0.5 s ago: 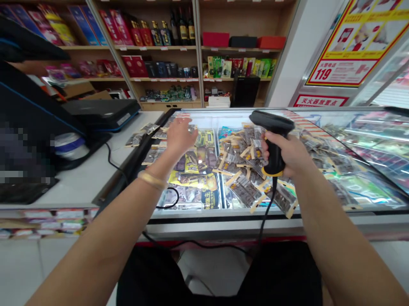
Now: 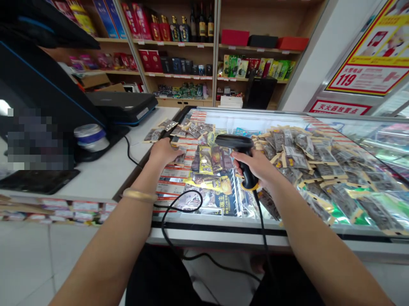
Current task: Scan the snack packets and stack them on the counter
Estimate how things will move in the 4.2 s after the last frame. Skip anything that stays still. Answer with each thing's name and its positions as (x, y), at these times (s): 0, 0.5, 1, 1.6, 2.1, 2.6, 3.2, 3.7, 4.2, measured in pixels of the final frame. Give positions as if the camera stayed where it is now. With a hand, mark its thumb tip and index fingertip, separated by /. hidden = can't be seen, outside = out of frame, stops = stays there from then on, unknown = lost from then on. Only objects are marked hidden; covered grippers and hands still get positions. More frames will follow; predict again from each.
black barcode scanner: (242, 152) (233, 164) (232, 165) (265, 148) (390, 156) (369, 162) (273, 136) (225, 141) (236, 148)
clear dark snack packet: (177, 157) (190, 152) (190, 151) (210, 139) (283, 129) (288, 139) hidden hidden hidden
left hand: (185, 153)/(176, 149) (194, 143)/(188, 139) (195, 142)/(189, 139) (218, 131)/(210, 129) (289, 123)/(282, 114) (284, 129)/(277, 114) (186, 126)/(179, 117) (162, 140)/(147, 130) (157, 136)/(155, 131)
right hand: (228, 156)/(235, 160) (220, 172)/(231, 176) (221, 172)/(231, 176) (251, 153)/(255, 157) (368, 151)/(359, 154) (350, 157)/(347, 160) (256, 139)/(260, 143) (212, 144)/(219, 148) (221, 150)/(230, 156)

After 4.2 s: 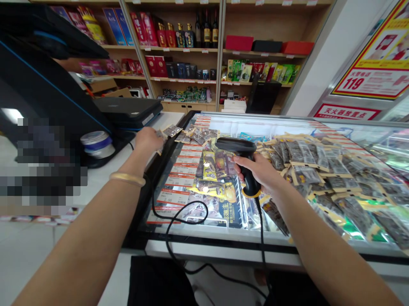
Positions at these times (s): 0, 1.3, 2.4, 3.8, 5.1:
black barcode scanner: (243, 157) (241, 163) (375, 156) (235, 141) (242, 150)
clear dark snack packet: (160, 141) (197, 145) (316, 147) hidden hidden
left hand: (162, 141)/(160, 136) (197, 145)/(191, 141) (310, 144)/(300, 127) (200, 141)/(198, 128) (201, 138)/(201, 127)
right hand: (228, 160)/(236, 165) (227, 167)/(236, 173) (354, 151)/(357, 157) (224, 143)/(232, 147) (228, 154)/(237, 159)

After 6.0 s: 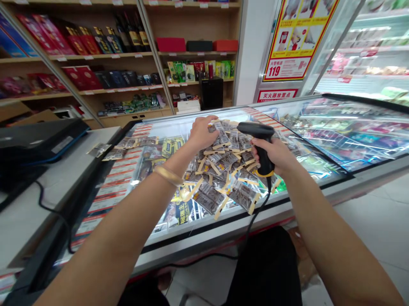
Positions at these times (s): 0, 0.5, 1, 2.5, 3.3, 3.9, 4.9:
black barcode scanner: (261, 140) (255, 136) (170, 142) (173, 162) (170, 177) (170, 174) (240, 150)
clear dark snack packet: hidden hidden (143, 147) (145, 164) (139, 176) (139, 176) (197, 153)
left hand: (216, 133)/(217, 119) (205, 129)/(204, 116) (141, 144)/(140, 137) (129, 166)/(128, 167) (118, 162)/(125, 160) (120, 162)/(128, 161) (190, 137)/(194, 138)
right hand: (247, 142)/(253, 144) (240, 138)/(246, 140) (156, 148)/(166, 151) (158, 168)/(169, 169) (160, 189)/(175, 190) (159, 187)/(174, 188) (225, 155)/(234, 156)

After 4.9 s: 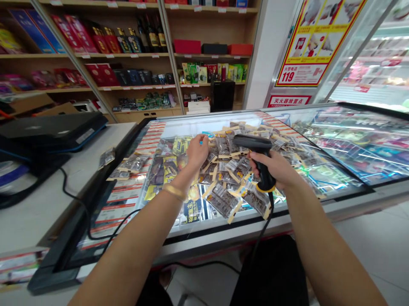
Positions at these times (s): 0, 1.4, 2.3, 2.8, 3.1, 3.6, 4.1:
black barcode scanner: (259, 153) (186, 165) (186, 166) (229, 146) (276, 146) (271, 150) (198, 151)
clear dark snack packet: (136, 161) (142, 156) (146, 155) (187, 132) (230, 135) (228, 139) hidden
left hand: (205, 137)/(208, 138) (140, 156)/(133, 158) (149, 157)/(141, 158) (186, 133)/(178, 133) (228, 134)/(224, 132) (225, 140)/(223, 130) (143, 150)/(139, 144)
right hand: (244, 157)/(251, 158) (172, 173)/(183, 175) (173, 174)/(186, 177) (215, 151)/(222, 153) (262, 147)/(263, 149) (257, 150)/(259, 153) (181, 157)/(193, 157)

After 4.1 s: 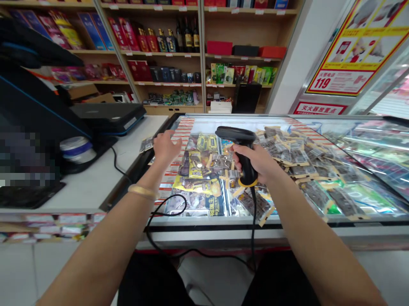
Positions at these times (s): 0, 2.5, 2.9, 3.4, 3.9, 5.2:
black barcode scanner: (242, 146) (208, 162) (284, 146) (333, 158) (321, 159) (209, 160)
clear dark snack packet: hidden (172, 147) (228, 127) (292, 148) (286, 143) hidden
clear dark snack packet: (147, 144) (147, 144) (147, 144) (147, 144) (147, 144) (156, 140)
left hand: (179, 140)/(175, 134) (174, 143)/(175, 142) (229, 123)/(228, 121) (287, 138)/(285, 124) (276, 140)/(275, 126) (162, 139)/(159, 138)
right hand: (227, 149)/(233, 152) (195, 167)/(205, 171) (269, 147)/(272, 151) (317, 153)/(317, 157) (308, 154)/(308, 159) (196, 163)/(206, 166)

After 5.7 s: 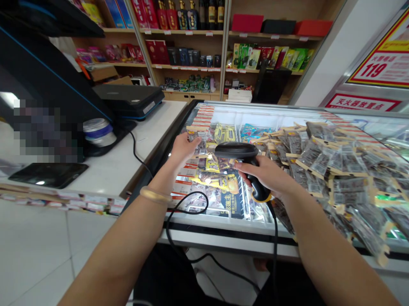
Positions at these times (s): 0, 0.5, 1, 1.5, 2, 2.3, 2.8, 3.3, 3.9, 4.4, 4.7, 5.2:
black barcode scanner: (246, 161) (244, 162) (329, 149) outside (392, 174) (394, 178) outside outside (245, 151) (239, 156) (239, 156) (244, 151)
clear dark snack packet: (197, 141) (197, 141) (243, 126) (336, 142) hidden hidden hidden hidden hidden hidden hidden hidden
left hand: (203, 139)/(200, 138) (205, 139)/(200, 138) (248, 121)/(243, 115) (330, 146)/(334, 116) (338, 160)/(336, 134) (340, 170)/(337, 138) (342, 186)/(343, 150) (334, 186)/(331, 150) (257, 160)/(248, 150) (251, 161)/(245, 152) (251, 157)/(242, 154) (244, 147)/(242, 147)
right hand: (231, 168)/(242, 174) (229, 169)/(242, 176) (308, 150)/(304, 155) (393, 163)/(389, 171) (371, 164)/(372, 173) (376, 167)/(369, 174) (395, 178)/(380, 184) (408, 174)/(390, 179) (237, 145)/(236, 156) (251, 157)/(259, 137) (242, 163)/(240, 158) (236, 155)/(241, 149)

